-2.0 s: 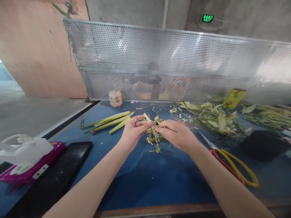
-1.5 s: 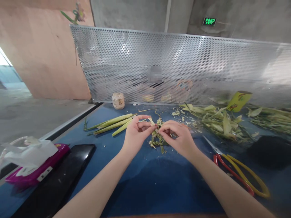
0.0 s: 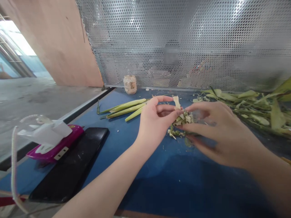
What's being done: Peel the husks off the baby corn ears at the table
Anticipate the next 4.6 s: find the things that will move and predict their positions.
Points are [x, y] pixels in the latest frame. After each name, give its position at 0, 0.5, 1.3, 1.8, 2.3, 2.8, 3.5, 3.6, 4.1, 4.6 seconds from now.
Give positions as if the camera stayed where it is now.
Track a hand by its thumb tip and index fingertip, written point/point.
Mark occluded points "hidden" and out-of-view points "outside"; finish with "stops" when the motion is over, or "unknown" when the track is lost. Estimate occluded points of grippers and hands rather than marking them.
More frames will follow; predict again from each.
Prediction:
small woven green husk piece with a pale strip: [182, 118] [183, 120] [184, 121] [190, 121] [185, 117] [187, 120] [191, 117] [193, 117] [201, 116] [203, 113]
left hand: [183, 110]/[173, 101] [185, 113]/[176, 103] [186, 114]/[176, 104] [190, 113]/[179, 103] [186, 109]/[174, 100] [188, 112]/[177, 103] [189, 106]/[172, 94] [192, 108]/[175, 96] [204, 127]/[187, 87] [199, 124]/[182, 91]
right hand: [191, 134]/[182, 130] [191, 127]/[188, 129] [189, 132]/[191, 136] [200, 117]/[198, 118] [199, 135]/[187, 130] [198, 123]/[193, 125] [196, 119]/[187, 115] [196, 119]/[189, 120] [202, 113]/[197, 118] [207, 110]/[198, 111]

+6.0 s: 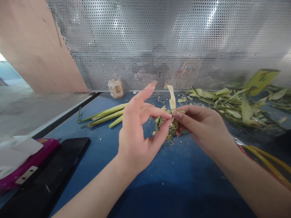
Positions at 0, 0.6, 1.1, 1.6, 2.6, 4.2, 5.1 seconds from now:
small woven green husk piece with a pale strip: [173, 119] [171, 122] [172, 122] [174, 121] [174, 123] [179, 142] [176, 138]
left hand: [169, 118]/[171, 91] [166, 119]/[161, 85] unknown
right hand: [174, 114]/[171, 118] [171, 122]/[169, 120] [174, 119]/[171, 123] [177, 117]/[177, 122] [178, 118]/[174, 120] [177, 136]/[176, 142] [177, 137]/[171, 139]

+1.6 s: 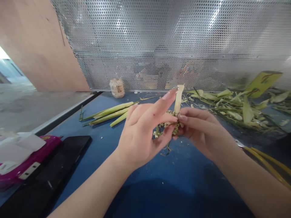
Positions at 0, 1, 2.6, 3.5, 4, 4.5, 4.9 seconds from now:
small woven green husk piece with a pale strip: [176, 121] [175, 123] [180, 141] [177, 138] stops
left hand: [169, 123]/[197, 86] [171, 121]/[192, 115] [175, 131]/[189, 106] [172, 136]/[177, 97] [171, 135]/[175, 93] [172, 137]/[178, 96] [171, 136]/[185, 96]
right hand: [178, 117]/[178, 121] [179, 118]/[176, 120] [178, 135]/[177, 142] [178, 136]/[172, 138] stops

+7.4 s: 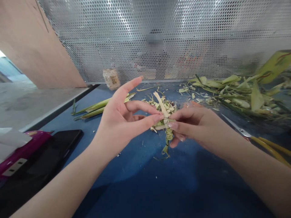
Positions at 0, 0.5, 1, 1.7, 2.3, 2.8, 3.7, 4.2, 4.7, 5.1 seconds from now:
small woven green husk piece with a pale strip: [167, 123] [165, 128] [162, 125] [158, 125] [157, 125] [156, 126] [165, 137] [165, 139] [164, 142] [165, 129]
left hand: [162, 117]/[143, 78] [166, 118]/[150, 87] [161, 115]/[146, 91] [160, 116]/[144, 88] [157, 112]/[149, 94] [156, 115]/[153, 103] [166, 135]/[156, 109] [172, 141]/[165, 121] [175, 145]/[166, 125] [164, 123]/[154, 112]
right hand: [168, 125]/[168, 128] [166, 127]/[169, 136] [174, 123]/[171, 118] [172, 119]/[177, 122] [171, 122]/[167, 113] [171, 125]/[165, 117] [175, 126]/[169, 130] [175, 125]/[168, 126] [178, 126]/[168, 127] [176, 119]/[170, 122]

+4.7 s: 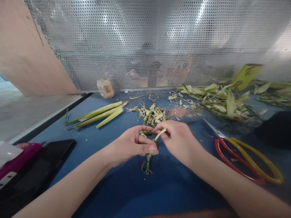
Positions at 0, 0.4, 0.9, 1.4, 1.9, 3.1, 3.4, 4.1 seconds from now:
small woven green husk piece with a pale strip: [152, 147] [152, 135] [146, 131] [146, 136] [149, 136] [150, 137] [151, 145] [154, 147]
left hand: [159, 149]/[154, 132] [150, 130]/[143, 120] [141, 120]/[134, 113] [149, 126]/[140, 115] [152, 130]/[139, 122] [146, 127]/[131, 121] [148, 134]/[134, 127] [150, 139]/[135, 131]
right hand: [163, 132]/[155, 133] [162, 126]/[158, 128] [157, 131]/[157, 134] [157, 138]/[155, 140] [160, 129]/[161, 133] [160, 123]/[164, 130] [155, 129]/[160, 140] [156, 130]/[162, 138]

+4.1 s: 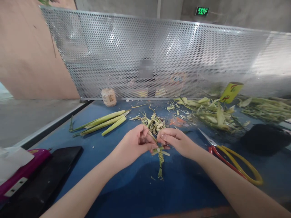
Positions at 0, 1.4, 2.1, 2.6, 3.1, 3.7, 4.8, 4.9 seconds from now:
small woven green husk piece with a pale strip: [160, 152] [152, 142] [152, 149] [155, 156] [157, 154] [158, 161] [164, 162] [164, 161]
left hand: [157, 146]/[144, 139] [149, 131]/[138, 129] [152, 133]/[142, 130] [157, 136]/[146, 135] [158, 144]/[151, 140] [161, 144]/[153, 141] [163, 144]/[157, 133] [164, 144]/[156, 130]
right hand: [161, 138]/[166, 145] [160, 133]/[158, 134] [157, 140]/[156, 135] [157, 148]/[153, 139] [160, 143]/[156, 133] [161, 153]/[154, 140] [159, 152]/[164, 151] [160, 152]/[164, 152]

